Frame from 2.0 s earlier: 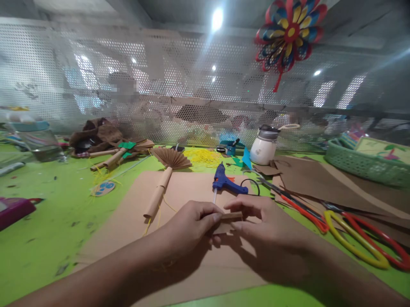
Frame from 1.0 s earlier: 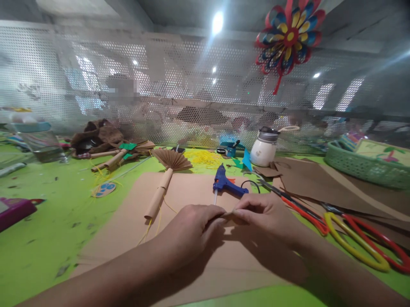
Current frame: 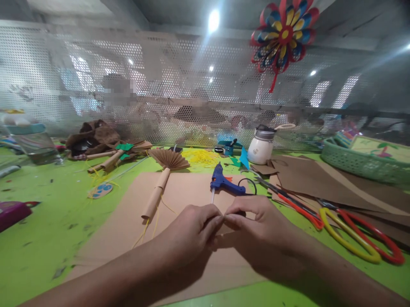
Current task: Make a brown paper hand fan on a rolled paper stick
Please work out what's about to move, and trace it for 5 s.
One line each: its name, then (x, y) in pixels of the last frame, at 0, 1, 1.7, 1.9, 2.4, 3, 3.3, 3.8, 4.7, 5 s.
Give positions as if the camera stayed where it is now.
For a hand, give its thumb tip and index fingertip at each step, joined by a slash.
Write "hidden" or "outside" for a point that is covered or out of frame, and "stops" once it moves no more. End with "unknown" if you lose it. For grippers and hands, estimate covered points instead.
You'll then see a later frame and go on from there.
small pleated brown paper strip: (225, 219) (228, 222) (228, 221) (228, 216) (230, 206) (233, 214) (225, 225) (223, 220) (221, 218) (219, 223)
left hand: (217, 237)/(225, 241) (226, 226)/(217, 246) (221, 227)/(218, 240) (217, 217)/(213, 228) (221, 208)/(211, 224) (226, 213)/(223, 226) (222, 221)/(224, 226) (218, 222)/(222, 226) (222, 215)/(220, 216) (224, 215)/(225, 236)
right hand: (230, 218)/(229, 231) (231, 219)/(239, 227) (232, 212)/(241, 222) (235, 204)/(248, 214) (248, 188)/(246, 198) (233, 217)/(239, 232) (228, 226)/(240, 243) (231, 218)/(227, 225) (231, 217)/(218, 223) (224, 231)/(218, 245)

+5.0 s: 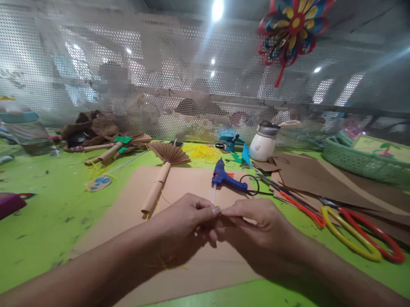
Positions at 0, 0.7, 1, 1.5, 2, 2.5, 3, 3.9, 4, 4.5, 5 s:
small pleated brown paper strip: (222, 219) (224, 216) (225, 216) (227, 214) (229, 214) (231, 215) (232, 217) (234, 211) (235, 213) (229, 214) (225, 213)
left hand: (227, 211)/(228, 232) (222, 215)/(223, 227) (221, 217)/(226, 229) (222, 216)/(227, 227) (221, 220)/(229, 231) (217, 231)/(219, 229) (220, 215)/(211, 230) (227, 207)/(220, 220) (226, 210)/(220, 222) (224, 208)/(227, 213) (223, 208)/(220, 214)
right hand: (226, 227)/(221, 242) (230, 216)/(226, 224) (230, 218)/(228, 226) (234, 212)/(230, 222) (233, 211)/(231, 218) (236, 211)/(241, 220) (242, 211)/(254, 219) (247, 196)/(238, 205) (248, 212)/(233, 205) (237, 221)/(239, 234) (236, 214)/(226, 221)

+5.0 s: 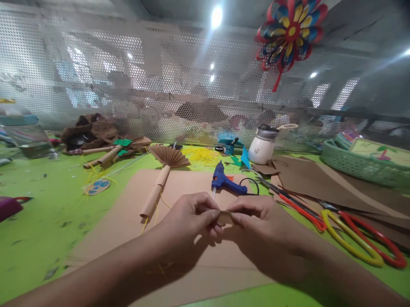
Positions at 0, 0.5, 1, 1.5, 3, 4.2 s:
small pleated brown paper strip: (225, 217) (222, 217) (221, 216) (223, 219) (224, 224) (224, 228)
left hand: (222, 212)/(220, 218) (226, 222)/(223, 215) (223, 226)/(219, 216) (225, 219)/(220, 213) (217, 229)/(224, 231) (214, 228)/(216, 234)
right hand: (235, 218)/(225, 225) (234, 223)/(221, 230) (229, 223)/(216, 226) (232, 221)/(220, 229) (226, 228)/(228, 233) (231, 233)/(228, 236)

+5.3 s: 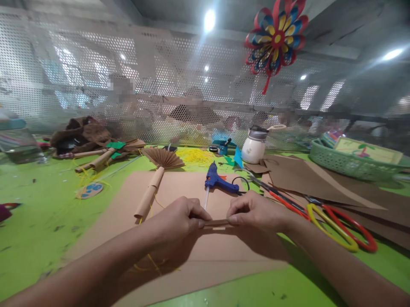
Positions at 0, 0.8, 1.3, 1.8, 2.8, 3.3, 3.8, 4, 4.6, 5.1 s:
left hand: (204, 223)/(215, 227) (209, 223)/(209, 231) (199, 231)/(211, 234) (209, 224)/(211, 233) (206, 226)/(212, 230) (206, 226)/(211, 230) (205, 226)/(211, 228) (209, 225)/(214, 227) (208, 222)/(212, 228) (209, 226)/(213, 234)
right hand: (231, 223)/(229, 229) (231, 221)/(228, 229) (233, 221)/(225, 224) (230, 221)/(231, 229) (226, 216)/(238, 231) (227, 218)/(233, 226) (228, 225)/(230, 226) (228, 226)/(230, 228) (229, 225)/(229, 228) (228, 223)/(228, 229)

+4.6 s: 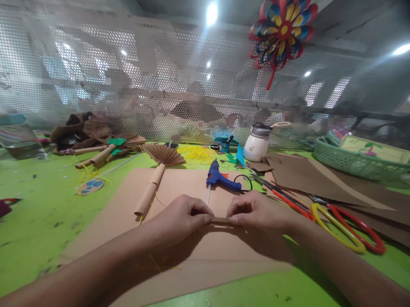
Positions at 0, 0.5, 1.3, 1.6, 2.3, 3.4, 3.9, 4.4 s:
left hand: (210, 221)/(214, 227) (210, 224)/(215, 233) (215, 229)/(221, 236) (212, 226)/(215, 233) (209, 222)/(211, 233) (219, 221)/(217, 226) unknown
right hand: (231, 223)/(231, 227) (230, 222)/(230, 227) (227, 228)/(226, 236) (232, 222)/(232, 230) (237, 214)/(238, 222) (229, 208)/(231, 213) (230, 209)/(234, 215) (233, 211)/(229, 211)

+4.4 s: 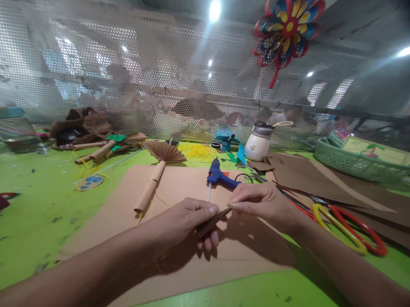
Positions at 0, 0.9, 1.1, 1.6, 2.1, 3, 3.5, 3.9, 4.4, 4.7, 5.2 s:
small pleated brown paper strip: (215, 221) (223, 211) (222, 214) (220, 211) (220, 211) (221, 206) (222, 206) (225, 209) (219, 201) (222, 208) (228, 233)
left hand: (221, 207)/(228, 231) (224, 213)/(217, 227) (222, 218)/(219, 227) (220, 213)/(218, 214) (221, 211)/(218, 211) (223, 209)/(215, 209) (222, 209)/(216, 199) (223, 214)/(220, 213) (226, 205)/(219, 204) (227, 219)/(224, 220) (222, 219)/(229, 224)
right hand: (234, 209)/(230, 210) (231, 212)/(223, 201) (225, 219)/(222, 217) (224, 214)/(225, 212) (224, 214)/(226, 209) (232, 203)/(226, 202) (235, 203)/(231, 201) (235, 203)/(230, 195) (220, 208)/(219, 210) (222, 211)/(223, 216) (243, 235)/(242, 242)

